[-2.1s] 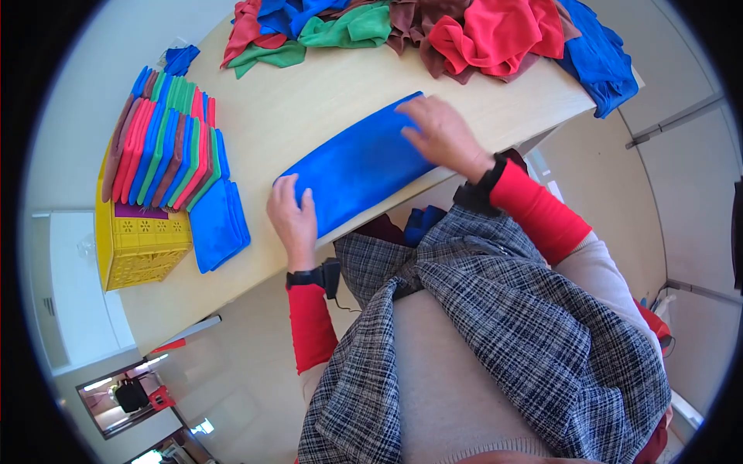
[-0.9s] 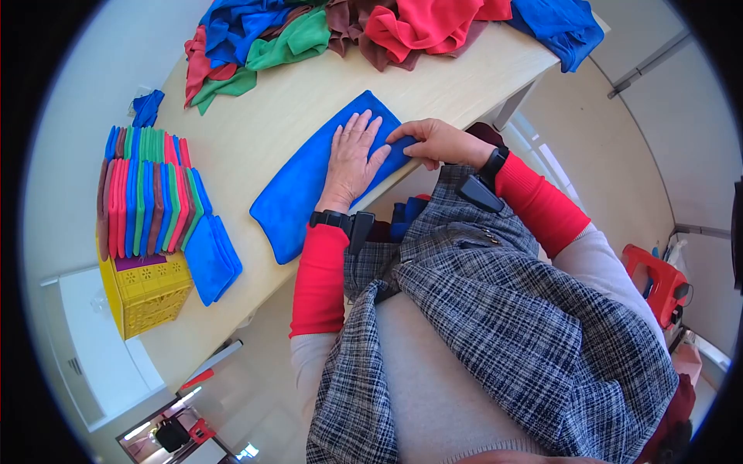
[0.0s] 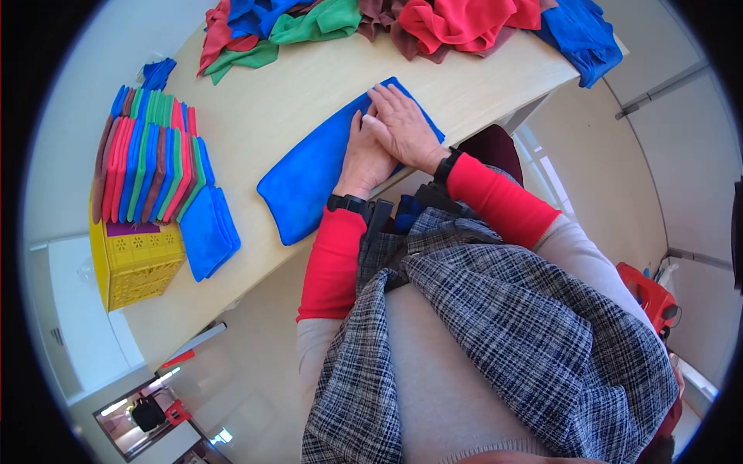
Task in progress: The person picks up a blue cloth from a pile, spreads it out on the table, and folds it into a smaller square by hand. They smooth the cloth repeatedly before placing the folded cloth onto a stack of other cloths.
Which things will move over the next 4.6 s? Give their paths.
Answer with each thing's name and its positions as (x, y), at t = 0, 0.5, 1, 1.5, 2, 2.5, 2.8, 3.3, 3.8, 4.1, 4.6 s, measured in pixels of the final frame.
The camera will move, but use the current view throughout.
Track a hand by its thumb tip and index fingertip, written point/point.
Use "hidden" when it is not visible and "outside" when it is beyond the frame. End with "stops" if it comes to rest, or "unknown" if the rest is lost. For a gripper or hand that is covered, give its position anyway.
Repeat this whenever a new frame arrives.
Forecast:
left hand: (403, 139)/(400, 108) (309, 197)/(291, 174) (315, 194)/(293, 176) (341, 191)/(322, 169) (344, 183)/(327, 160) unknown

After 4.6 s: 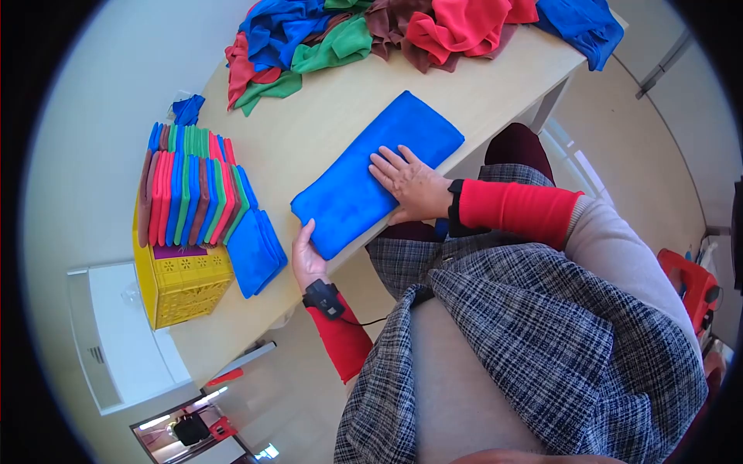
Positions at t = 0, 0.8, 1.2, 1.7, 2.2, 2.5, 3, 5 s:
blue cloth: (374, 174) (384, 151) (387, 152) (385, 156) (388, 153) (384, 155) stops
left hand: (311, 219)/(313, 209) (378, 124)/(373, 129) (379, 123)/(382, 134) (381, 172)/(369, 152) (396, 179)/(371, 156) (400, 183)/(371, 154) (360, 174)/(325, 162) (384, 202)/(374, 178)
right hand: (391, 221)/(373, 166) (400, 236)/(392, 204) (404, 229)/(392, 204) (409, 223)/(397, 208) (355, 187)/(349, 171) (364, 159)/(357, 136) (368, 153)/(362, 128) unknown

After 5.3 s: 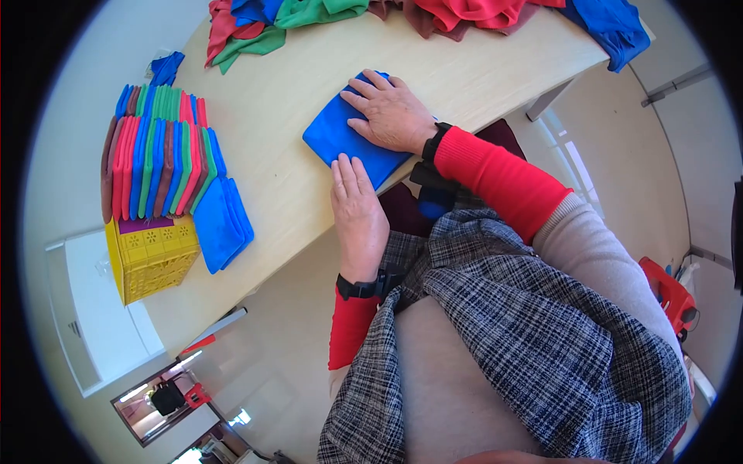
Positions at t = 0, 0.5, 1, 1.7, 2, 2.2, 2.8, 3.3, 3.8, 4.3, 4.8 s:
left hand: (364, 192)/(352, 162) (356, 138)/(321, 119) (370, 155)/(331, 132) (374, 157)/(335, 132) (375, 161)/(345, 130) (373, 153)/(338, 127) unknown

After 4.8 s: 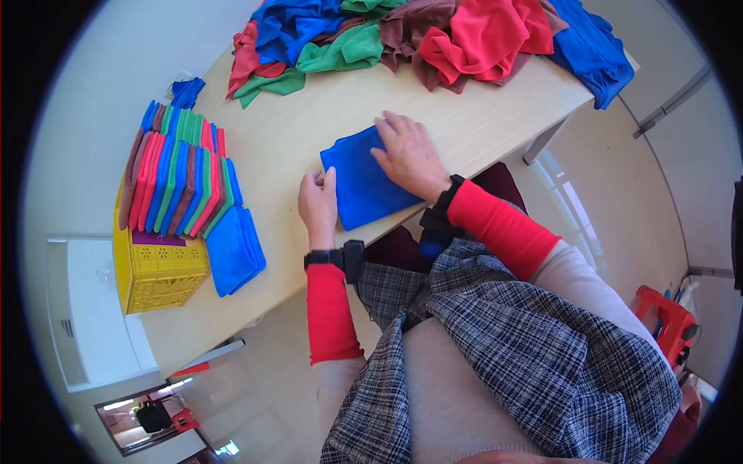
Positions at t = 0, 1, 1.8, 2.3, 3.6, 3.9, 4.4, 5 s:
left hand: (329, 172)/(319, 174) (335, 141)/(328, 142) (338, 141)/(330, 142) (329, 149)/(322, 151) (371, 161)/(350, 137) (368, 159)/(348, 137) (364, 163)/(344, 144) (381, 184)/(361, 160)
right hand: (376, 148)/(382, 119) (396, 122)/(398, 109) (365, 164)/(374, 127) (365, 164)/(374, 126) (358, 172)/(360, 136) (364, 181)/(366, 148) (380, 172)/(379, 142) (382, 172)/(380, 142)

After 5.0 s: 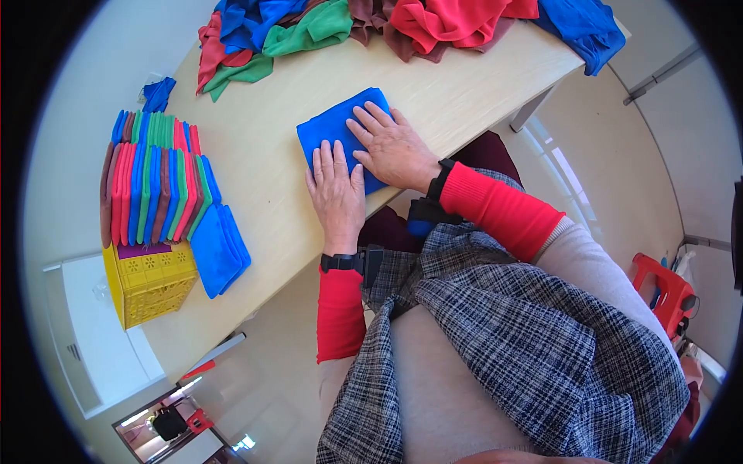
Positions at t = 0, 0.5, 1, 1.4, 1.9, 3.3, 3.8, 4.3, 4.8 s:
blue cloth: (351, 145) (354, 147) (351, 146) (351, 146) (349, 147) (351, 162) stops
left hand: (358, 166)/(335, 142) (338, 180)/(313, 162) (366, 155)/(342, 136) (353, 146)/(328, 127) (345, 148)/(326, 128) (336, 157)/(330, 126) (344, 178)/(322, 154) stops
right hand: (357, 153)/(353, 121) (357, 154)/(352, 120) (358, 154)/(352, 122) (357, 152)/(352, 120) (342, 155)/(338, 122) (359, 172)/(369, 126) (329, 182)/(326, 145) (331, 164)/(324, 137) (335, 160)/(328, 128)

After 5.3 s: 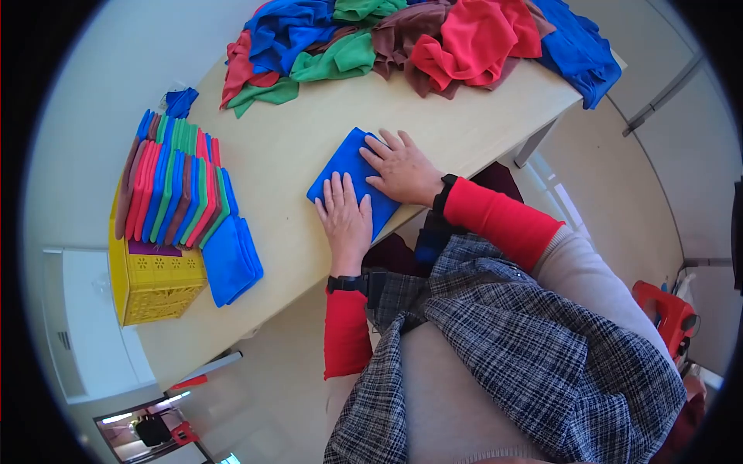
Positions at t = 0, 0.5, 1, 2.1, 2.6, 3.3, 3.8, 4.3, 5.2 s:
left hand: (365, 197)/(343, 174) (366, 195)/(346, 173) (354, 209)/(338, 188) (462, 442)/(427, 418) (434, 435)/(387, 395) (470, 432)/(406, 372) (317, 186)/(305, 164) (360, 190)/(335, 175) (361, 208)/(334, 188)
right hand: (366, 179)/(362, 149) (342, 187)/(337, 163) (347, 179)/(342, 154) unknown

